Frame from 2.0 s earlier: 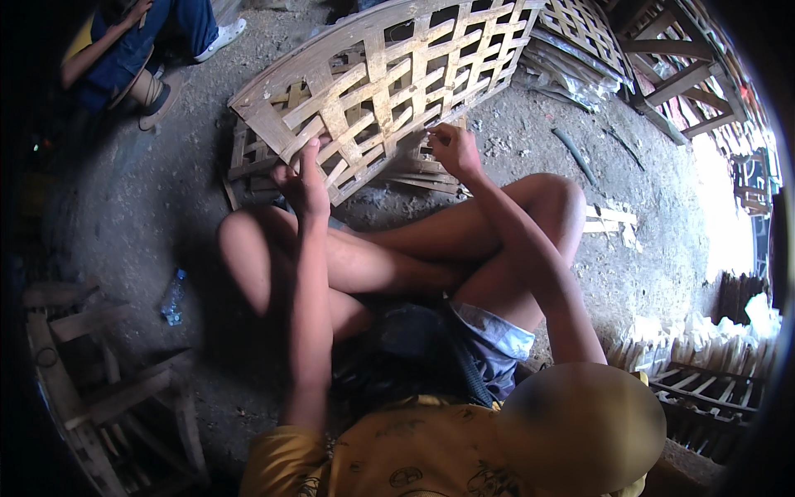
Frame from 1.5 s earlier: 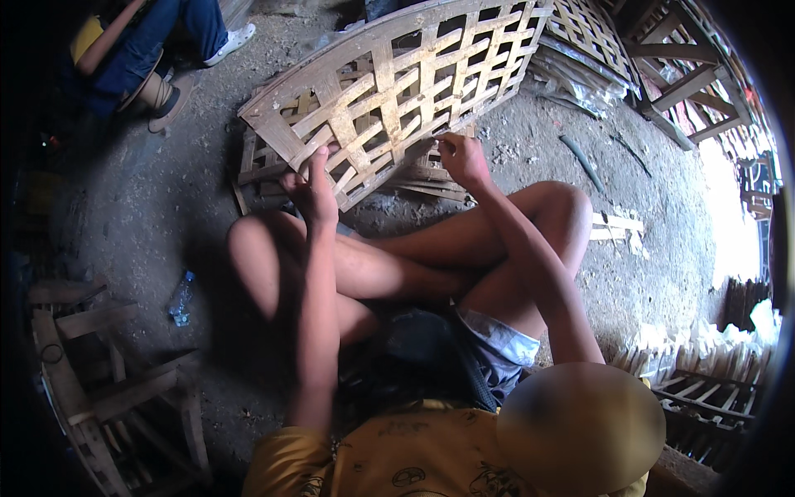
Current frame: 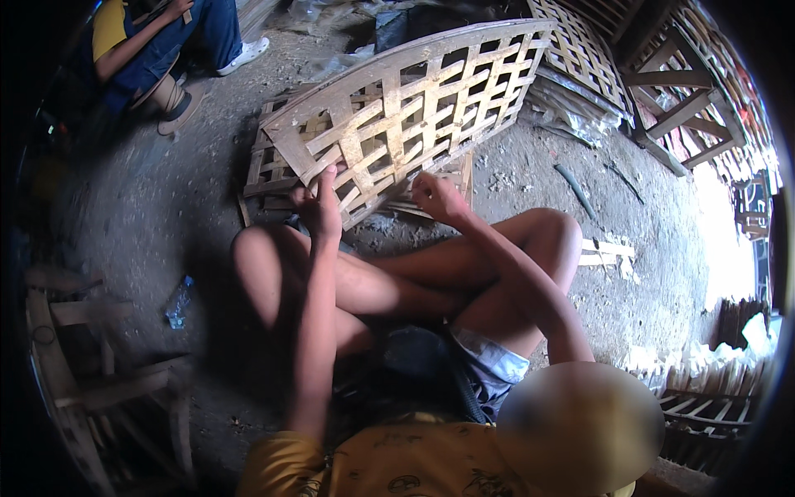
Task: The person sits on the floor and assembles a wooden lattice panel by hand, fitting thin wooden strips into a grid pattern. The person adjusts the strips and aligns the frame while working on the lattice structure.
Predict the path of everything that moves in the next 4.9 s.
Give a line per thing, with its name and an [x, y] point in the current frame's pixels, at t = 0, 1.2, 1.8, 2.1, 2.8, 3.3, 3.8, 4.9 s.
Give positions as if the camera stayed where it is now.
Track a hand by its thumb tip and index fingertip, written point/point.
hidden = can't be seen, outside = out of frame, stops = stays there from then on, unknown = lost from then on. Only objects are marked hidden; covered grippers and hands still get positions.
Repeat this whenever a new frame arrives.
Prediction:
woven wooden lattice panel: [414, 112] [411, 113] [410, 114] [419, 107] [394, 114] [396, 106] [367, 120] [417, 128]
small thin wooden strip: [415, 176] [414, 180] [406, 185] [425, 176] [432, 176] [466, 159] [449, 149] [414, 166]
left hand: [327, 167]/[328, 162] [328, 166]/[334, 163] [336, 170]/[343, 163] [366, 176]/[374, 170] [375, 178]/[362, 209] [349, 166]/[356, 152] [314, 170]/[305, 145] [336, 184]/[337, 164]
right hand: [421, 189]/[421, 184] [414, 190]/[418, 189] [406, 193]/[413, 195] [428, 183]/[432, 183] [435, 186]/[433, 186] [469, 153]/[469, 158] [444, 152]/[459, 163] [421, 176]/[420, 174]

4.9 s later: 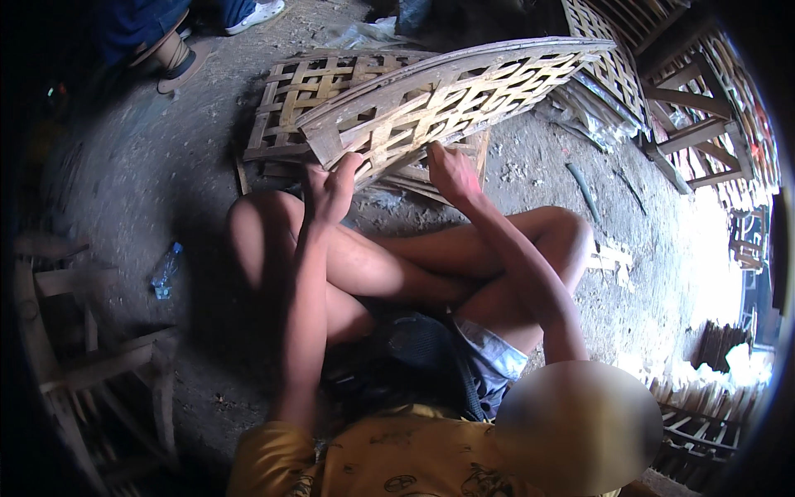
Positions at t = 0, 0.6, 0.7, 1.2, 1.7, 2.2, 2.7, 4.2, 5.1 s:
woven wooden lattice panel: [447, 107] [444, 96] [438, 95] [438, 90] [443, 91] [439, 90] [440, 89] [443, 90] [439, 97]
small thin wooden strip: [430, 145] [427, 149] [428, 145] [427, 149] [427, 150] [424, 151] [418, 150] [426, 167] [469, 132]
left hand: [353, 155]/[356, 134] [352, 150]/[356, 135] [350, 150]/[355, 136] [348, 151]/[350, 127] [349, 152]/[352, 129] [348, 151]/[351, 128] [348, 151]/[352, 127] [338, 148]/[340, 128] [344, 153]/[344, 128]
right hand: [436, 157]/[435, 154] [433, 158]/[428, 153] [434, 154]/[431, 148] [431, 159]/[426, 154] [431, 156]/[427, 151] [433, 158]/[427, 155] [426, 160]/[423, 152] [438, 173]/[427, 168] [471, 139]/[469, 138]

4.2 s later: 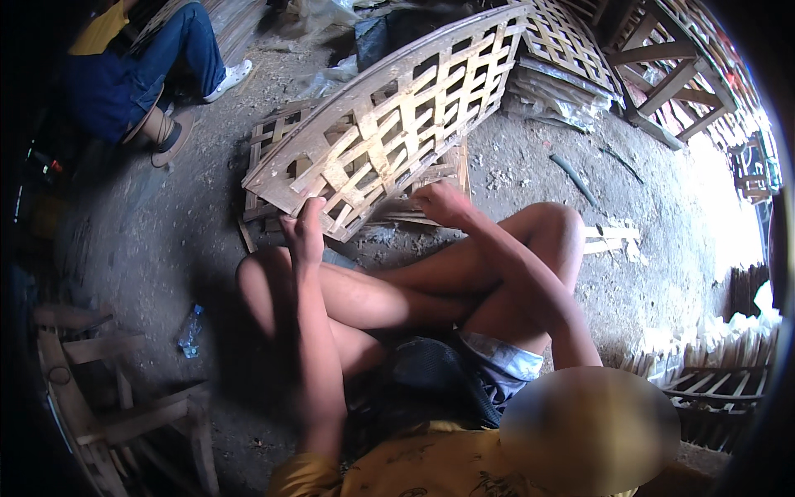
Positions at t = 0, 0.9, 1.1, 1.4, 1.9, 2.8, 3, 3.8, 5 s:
woven wooden lattice panel: [400, 122] [396, 129] [397, 132] [391, 134] [389, 133] [382, 136] [375, 135] [387, 134] [392, 130]
small thin wooden strip: [410, 195] [443, 152] [442, 152] [430, 163] [441, 153] [445, 150] [435, 153] [436, 152] [469, 142]
left hand: [317, 198]/[316, 180] [323, 202]/[320, 179] [323, 199]/[322, 180] [324, 200]/[322, 180] [329, 200]/[328, 180] [333, 196]/[336, 177] [329, 198]/[330, 176] [329, 200]/[329, 177] [324, 197]/[324, 175]
right hand: [422, 198]/[412, 196] [446, 159]/[445, 158] [446, 157]/[445, 156] [439, 164]/[438, 165] [446, 155]/[446, 155] [449, 160]/[440, 152] [439, 162]/[431, 158] [442, 160]/[436, 152] [462, 141]/[474, 160]

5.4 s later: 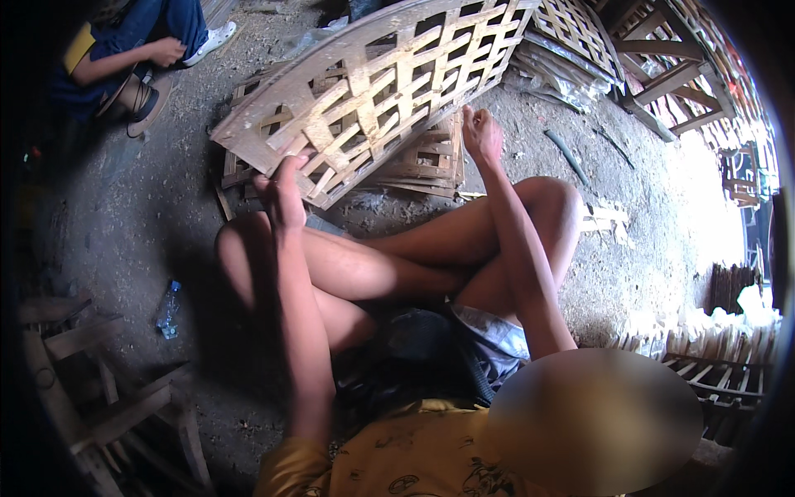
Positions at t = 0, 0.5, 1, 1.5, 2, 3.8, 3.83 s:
small thin wooden strip: [467, 109] [456, 118] [449, 117] [459, 115] [460, 113] [479, 109] [470, 110]
left hand: [300, 156]/[293, 133] [281, 161]/[267, 145] [285, 163]/[271, 147] [284, 168]/[277, 143] [284, 167]/[277, 146] [294, 167]/[283, 136] [295, 167]/[285, 136]
right hand: [469, 104]/[477, 121] [458, 116]/[456, 116] [449, 119]/[446, 115] [467, 119]/[465, 117] [460, 117]/[458, 116] [478, 115]/[475, 112] [478, 115]/[476, 111]

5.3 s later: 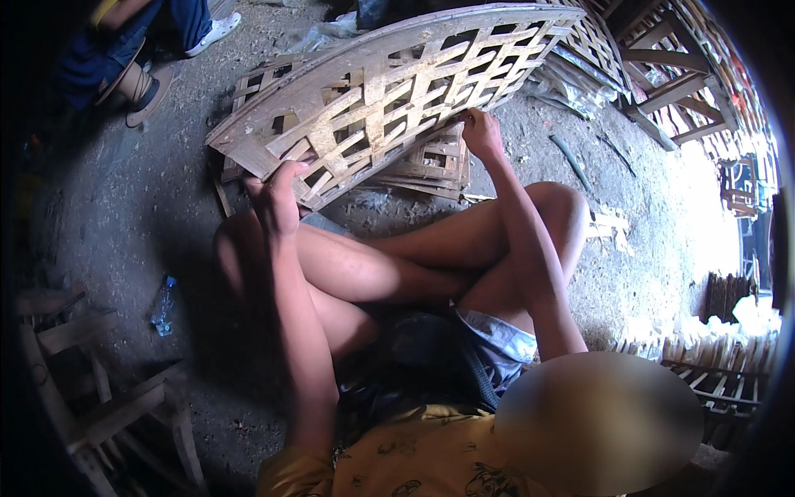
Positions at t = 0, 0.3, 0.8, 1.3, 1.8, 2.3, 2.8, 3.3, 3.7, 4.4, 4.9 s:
woven wooden lattice panel: [390, 99] [387, 99] [383, 96] [397, 96] [376, 100] [391, 95] [398, 91] stops
small thin wooden strip: [458, 117] [442, 128] [457, 113] [460, 115] [445, 120] [454, 121] [483, 113] [472, 112] [468, 118] [463, 117] [458, 115]
left hand: [297, 166]/[287, 139] [295, 167]/[283, 142] [293, 167]/[281, 140] [300, 163]/[290, 141] [282, 174]/[273, 148] [291, 165]/[278, 144] [292, 162]/[281, 135] stops
right hand: [465, 118]/[460, 115] [446, 129]/[439, 126] [462, 115]/[459, 111] [462, 116]/[458, 113] [447, 122]/[448, 119] [458, 121]/[460, 119] [490, 115]/[487, 111] [477, 118]/[474, 114] [476, 122]/[473, 117] [470, 122]/[466, 120] [463, 125]/[459, 121]

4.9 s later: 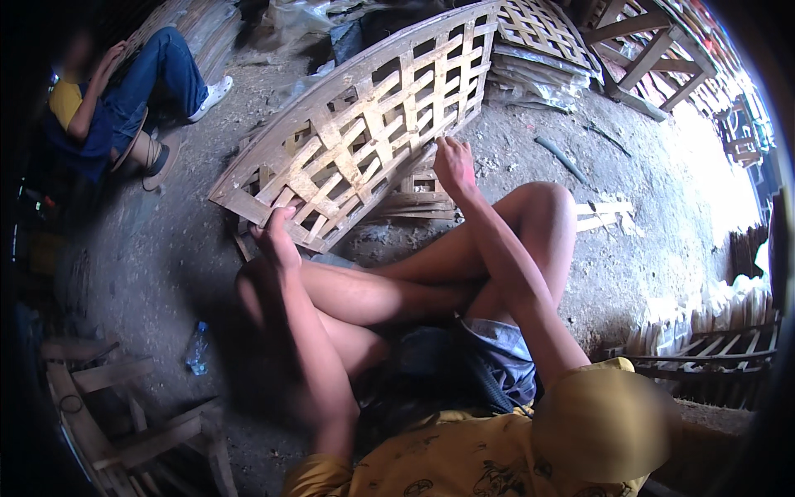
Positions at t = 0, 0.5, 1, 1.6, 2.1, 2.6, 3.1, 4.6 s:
small thin wooden strip: [436, 140] [438, 138] [437, 138] [436, 133] [438, 138] [446, 141] [459, 131] [461, 129]
right hand: [442, 149]/[438, 145] [445, 149]/[439, 144] [445, 147]/[438, 141] [443, 145]/[437, 141] [445, 143]/[439, 142] [457, 141]/[452, 140] [467, 136]/[464, 129] [465, 132]/[464, 130]

